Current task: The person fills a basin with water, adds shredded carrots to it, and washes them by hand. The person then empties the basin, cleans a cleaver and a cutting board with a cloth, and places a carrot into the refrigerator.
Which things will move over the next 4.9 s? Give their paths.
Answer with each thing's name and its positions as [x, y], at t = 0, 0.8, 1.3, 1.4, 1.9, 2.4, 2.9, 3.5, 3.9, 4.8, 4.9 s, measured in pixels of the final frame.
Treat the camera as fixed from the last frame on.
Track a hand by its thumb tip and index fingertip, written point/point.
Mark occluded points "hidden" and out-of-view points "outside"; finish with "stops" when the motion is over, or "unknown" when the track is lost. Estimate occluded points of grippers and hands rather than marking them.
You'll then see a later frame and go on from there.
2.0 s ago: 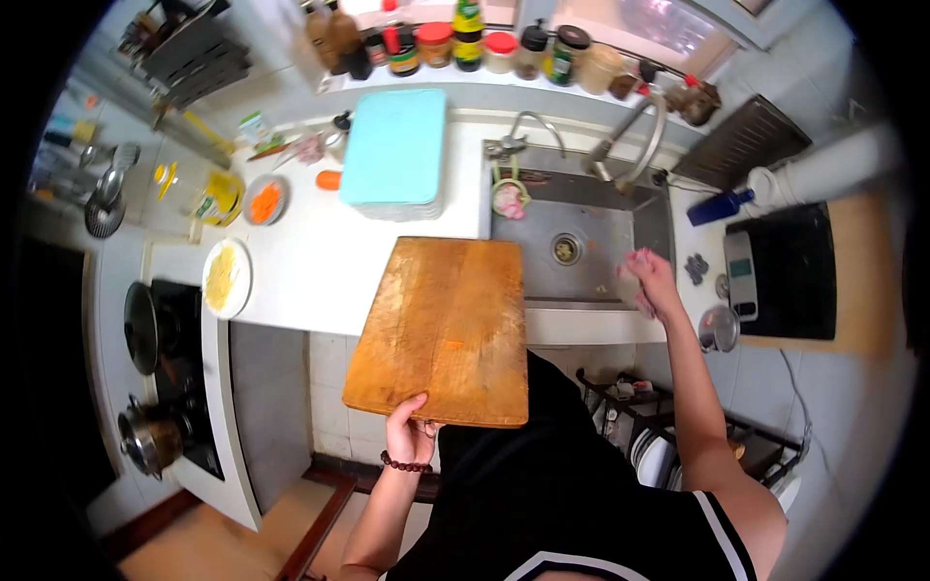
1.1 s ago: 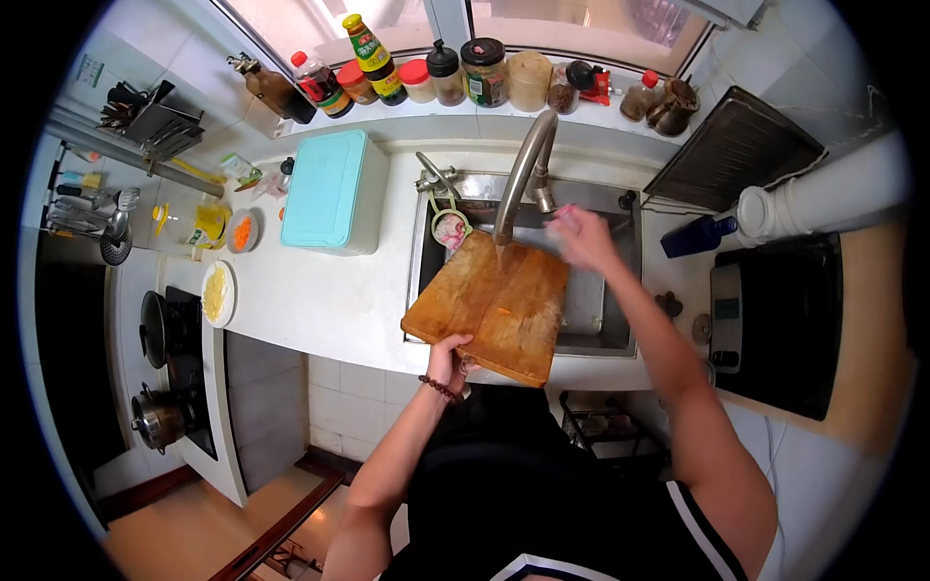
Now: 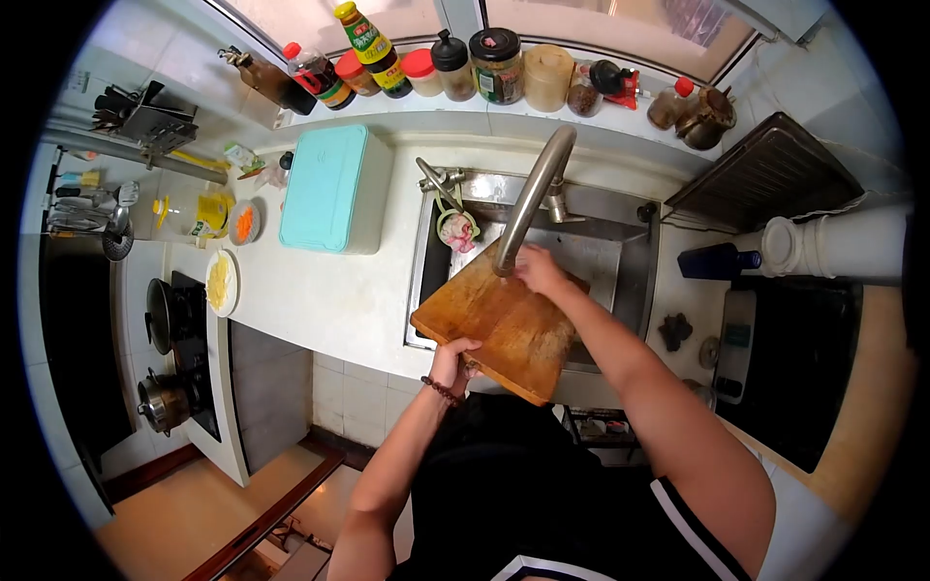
wooden cutting board: [497, 321] [465, 338] [457, 330] [457, 336] [420, 354] [381, 368] [382, 376] [344, 327] [328, 316] [317, 304] [314, 304]
small pinkish-gray cloth: [529, 259] [544, 255] [528, 281] [559, 263] [582, 266] [539, 292] [506, 302] [421, 359] [373, 362] [331, 321] [297, 309]
left hand: [475, 339]/[481, 334] [432, 385]/[440, 377] [428, 381]/[433, 371] [423, 383]/[429, 373] [368, 403]/[376, 388] [327, 420]/[332, 403] [316, 427]/[325, 403] [276, 334]/[278, 326] [274, 306]/[274, 300] [270, 289]/[267, 282] [267, 284]/[265, 275]
right hand: [518, 266]/[511, 257] [540, 262]/[535, 253] [528, 273]/[530, 270] [555, 244]/[559, 245] [564, 228]/[567, 228] [530, 257]/[529, 262] [488, 260]/[493, 278] [400, 327]/[407, 327] [364, 334]/[376, 339] [330, 312]/[339, 307] [303, 307]/[307, 291]

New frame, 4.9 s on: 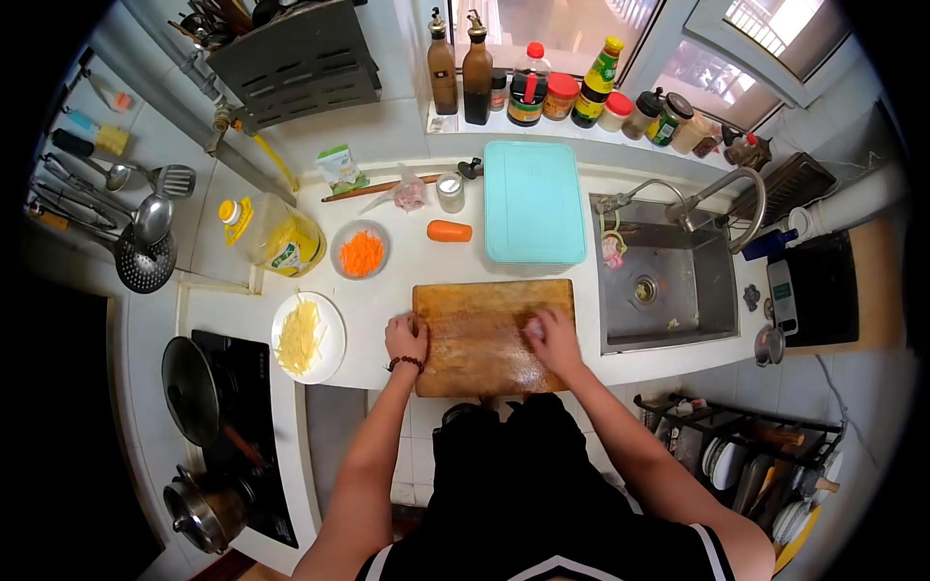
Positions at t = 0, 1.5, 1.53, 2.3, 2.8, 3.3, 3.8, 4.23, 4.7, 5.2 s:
small pinkish-gray cloth: [536, 331] [516, 404] [516, 404] hidden hidden hidden hidden hidden hidden hidden
large carrot piece: [449, 231] [466, 484] [462, 500] outside outside outside outside outside [176, 579] [128, 530]
left hand: [425, 322]/[414, 313] [479, 523]/[450, 513] [478, 540]/[449, 532] outside outside outside outside outside outside [123, 534]/[123, 531]
right hand: [535, 329]/[540, 310] [499, 503]/[465, 487] [495, 517]/[460, 502] outside outside outside outside outside outside/[168, 578] [121, 528]/[121, 525]

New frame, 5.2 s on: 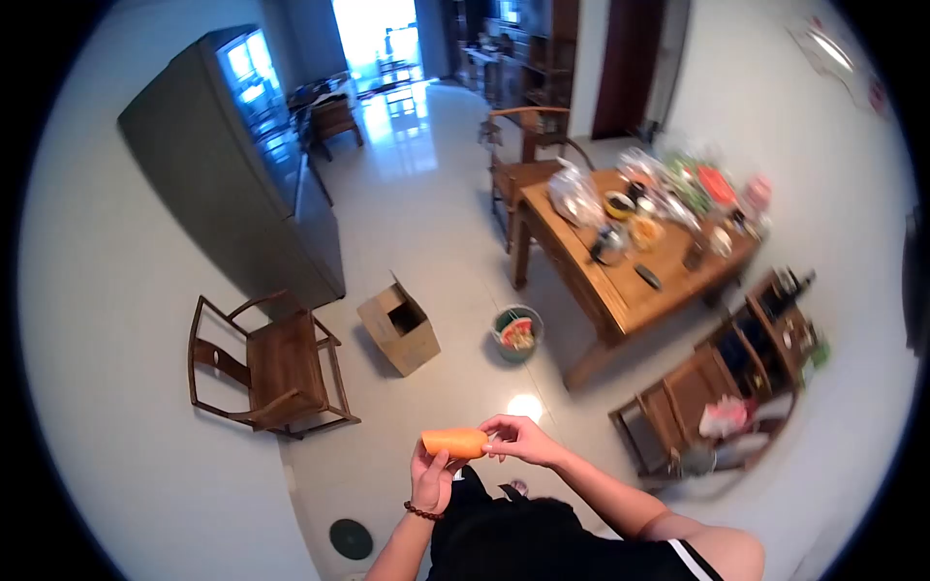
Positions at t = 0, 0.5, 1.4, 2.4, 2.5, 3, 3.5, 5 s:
large carrot piece: [455, 443] [420, 209] [329, 137] [317, 121] [313, 125] [314, 129] [315, 127] [302, 142]
dark refrigerator door with right-side hinge: [266, 123] [266, 123] [266, 123] [244, 114] [246, 116] [255, 106] [302, 74] [280, 77]
left hand: [446, 447]/[441, 432] [410, 207]/[412, 206] [325, 138]/[323, 139] [316, 120]/[314, 126] [313, 124]/[311, 130] [311, 129]/[310, 134] [310, 129]/[312, 132] [299, 141]/[298, 147]
right hand: [485, 445]/[479, 430] [436, 210]/[436, 207] [337, 128]/[335, 134] [294, 156]/[295, 163] [294, 155]/[297, 162] [305, 148]/[307, 155] [342, 118]/[342, 127] [282, 158]/[289, 168]

